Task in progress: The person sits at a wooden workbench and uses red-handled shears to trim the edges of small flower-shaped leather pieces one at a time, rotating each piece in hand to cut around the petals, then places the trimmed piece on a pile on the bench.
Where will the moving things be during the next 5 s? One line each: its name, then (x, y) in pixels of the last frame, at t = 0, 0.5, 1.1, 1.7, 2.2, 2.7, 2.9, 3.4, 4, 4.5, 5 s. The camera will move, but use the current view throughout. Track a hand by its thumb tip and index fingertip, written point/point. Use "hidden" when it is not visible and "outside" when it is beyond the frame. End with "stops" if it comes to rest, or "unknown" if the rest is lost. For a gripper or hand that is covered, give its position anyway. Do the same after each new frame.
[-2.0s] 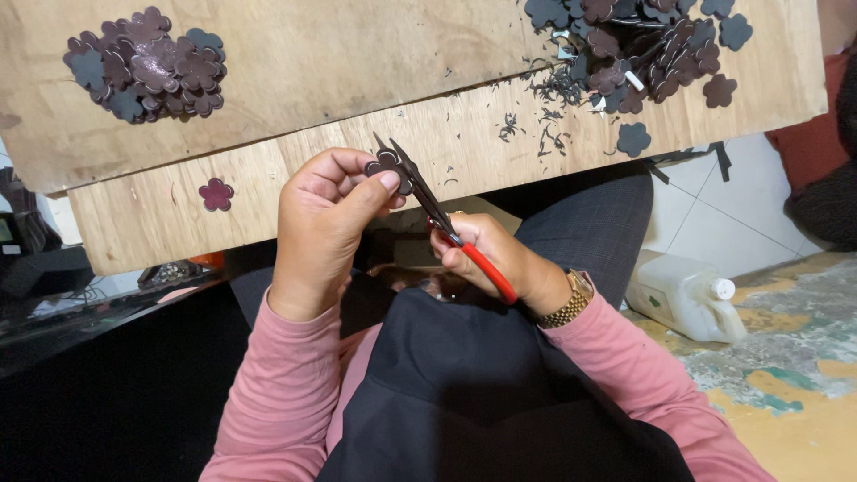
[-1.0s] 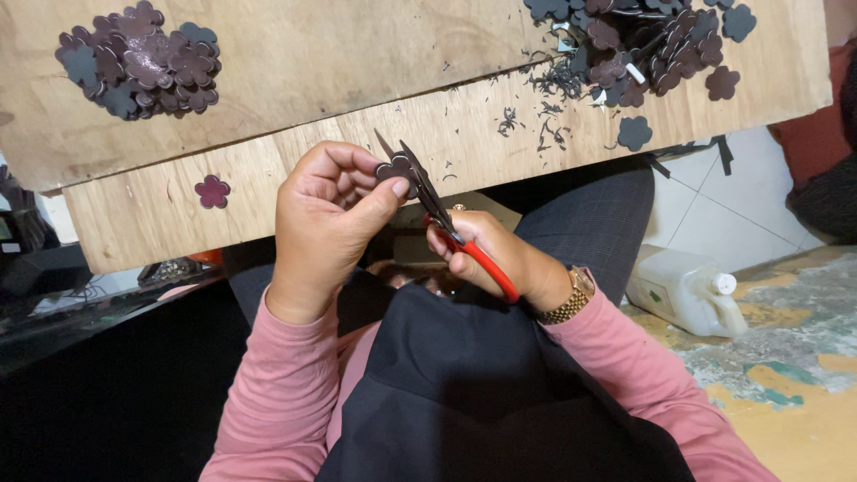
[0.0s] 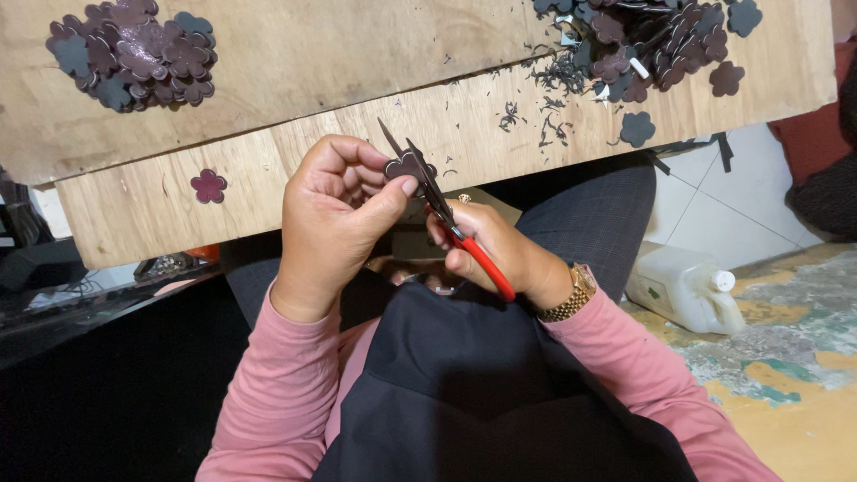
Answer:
red-handled shears: (450, 222) (455, 204) (508, 171) (528, 162) (532, 159) (496, 181) (470, 209) (466, 231) (464, 228) stops
dark brown leather flower piece: (408, 171) (389, 158) (385, 146) (409, 163) (413, 175) (419, 182) (431, 193) (440, 203) stops
left hand: (406, 182)/(383, 162) (387, 165)/(380, 145) (386, 153)/(391, 107) (357, 164)/(394, 101) (416, 169)/(418, 153) (415, 178)/(419, 167) (427, 195)/(431, 187) (436, 198)/(434, 194) (437, 199)/(437, 199) (437, 198)/(437, 202) (438, 192)/(439, 200)
right hand: (454, 264)/(441, 243) (462, 247)/(439, 230) (497, 201)/(472, 201) (517, 184)/(489, 193) (509, 174)/(490, 192) (465, 213)/(460, 212) (467, 267)/(430, 231) (453, 291)/(431, 229) (454, 281)/(425, 220) (453, 279)/(423, 226) (460, 260)/(432, 237)

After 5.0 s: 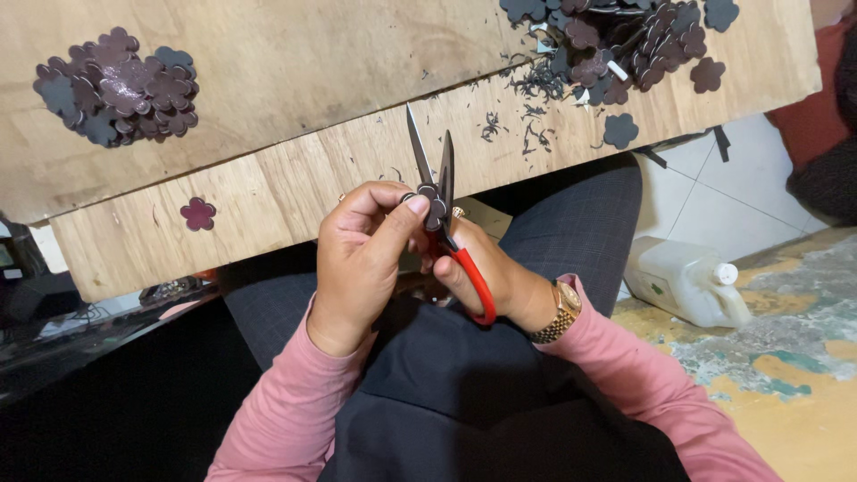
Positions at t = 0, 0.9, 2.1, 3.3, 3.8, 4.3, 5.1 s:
dark brown leather flower piece: (424, 208) (411, 206) (395, 201) (381, 195) (379, 194) (380, 193) (377, 185)
left hand: (419, 202)/(420, 210) (408, 202)/(411, 201) (391, 199)/(393, 194) (389, 200)/(367, 176) (391, 199)/(364, 169) (388, 202)/(360, 167) (372, 195)/(336, 160)
right hand: (444, 269)/(419, 246) (449, 268)/(431, 260) (443, 269)/(440, 266) stops

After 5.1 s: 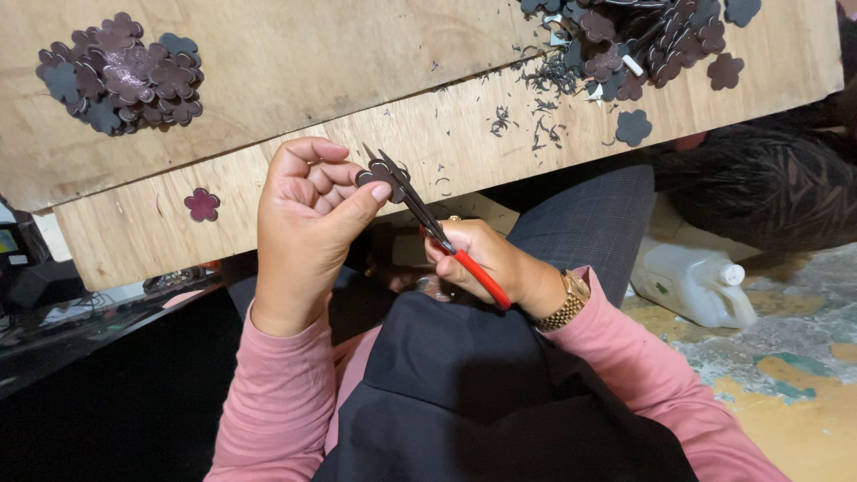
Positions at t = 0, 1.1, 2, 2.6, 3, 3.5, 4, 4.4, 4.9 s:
red-handled shears: (439, 236) (426, 210) (424, 199) (422, 205) (429, 210) (453, 209) stops
dark brown leather flower piece: (383, 179) (374, 153) (366, 144) (365, 151) (377, 151) (420, 158) (418, 165) stops
left hand: (378, 190)/(341, 154) (376, 165)/(358, 144) (367, 157)/(349, 131) (366, 163)/(348, 139) (377, 167)/(358, 140) (423, 176)/(399, 143) (425, 184)/(391, 146) (420, 182)/(385, 146) (418, 185)/(383, 146)
right hand: (443, 269)/(449, 265) (415, 235)/(426, 232) (415, 228)/(421, 229) (417, 236)/(423, 235) (421, 195)/(418, 222) (461, 252)/(434, 242) (460, 251)/(437, 239) (462, 251)/(448, 244) (459, 249)/(449, 245)

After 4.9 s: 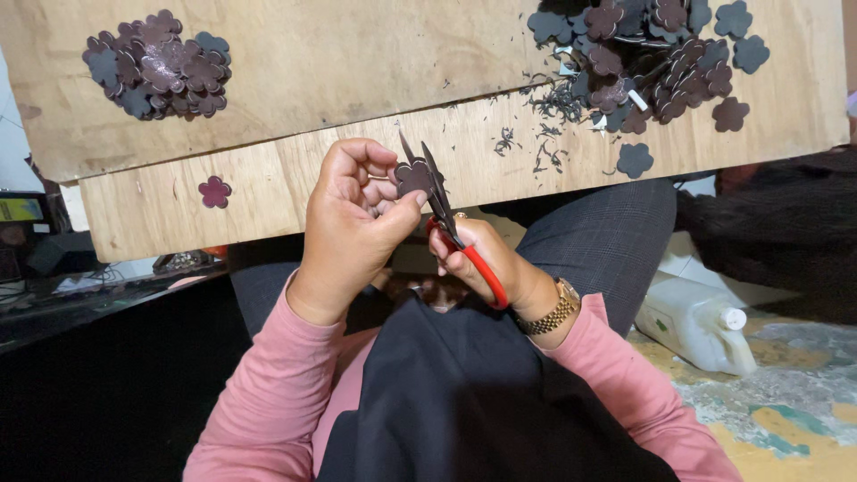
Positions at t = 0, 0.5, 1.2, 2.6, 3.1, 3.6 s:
red-handled shears: (449, 229) (449, 231) (448, 232) (538, 173) (569, 162) (572, 148)
dark brown leather flower piece: (418, 178) (415, 184) (416, 192) (428, 186) (425, 181) (236, 71)
left hand: (418, 197)/(388, 156) (415, 199)/(388, 158) (415, 203)/(395, 161) (412, 182)/(430, 182) (400, 180)/(429, 161) (231, 69)/(219, 48)
right hand: (450, 262)/(444, 258) (444, 259)/(446, 257) (447, 273)/(422, 241) (464, 174)/(482, 165) (504, 136)/(518, 119) (508, 136)/(517, 110)

